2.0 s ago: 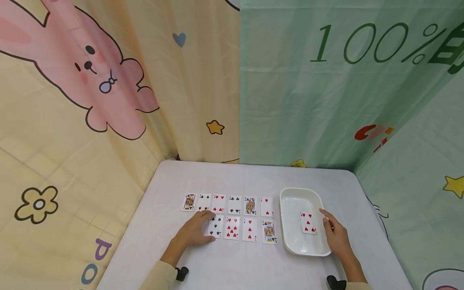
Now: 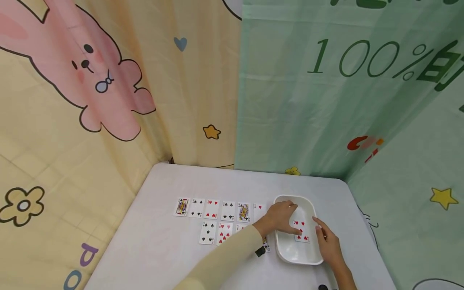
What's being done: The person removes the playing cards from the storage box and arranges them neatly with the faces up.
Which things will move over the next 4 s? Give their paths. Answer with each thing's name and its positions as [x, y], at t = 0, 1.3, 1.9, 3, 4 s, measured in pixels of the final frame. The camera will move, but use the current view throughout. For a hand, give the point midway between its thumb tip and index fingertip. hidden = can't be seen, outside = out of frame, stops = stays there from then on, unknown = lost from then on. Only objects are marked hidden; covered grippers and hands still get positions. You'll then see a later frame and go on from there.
five of hearts card: [301, 231] [301, 231] [302, 230] [278, 217] [219, 211]
left hand: [299, 220] [298, 234] [298, 232] [274, 217] [215, 213]

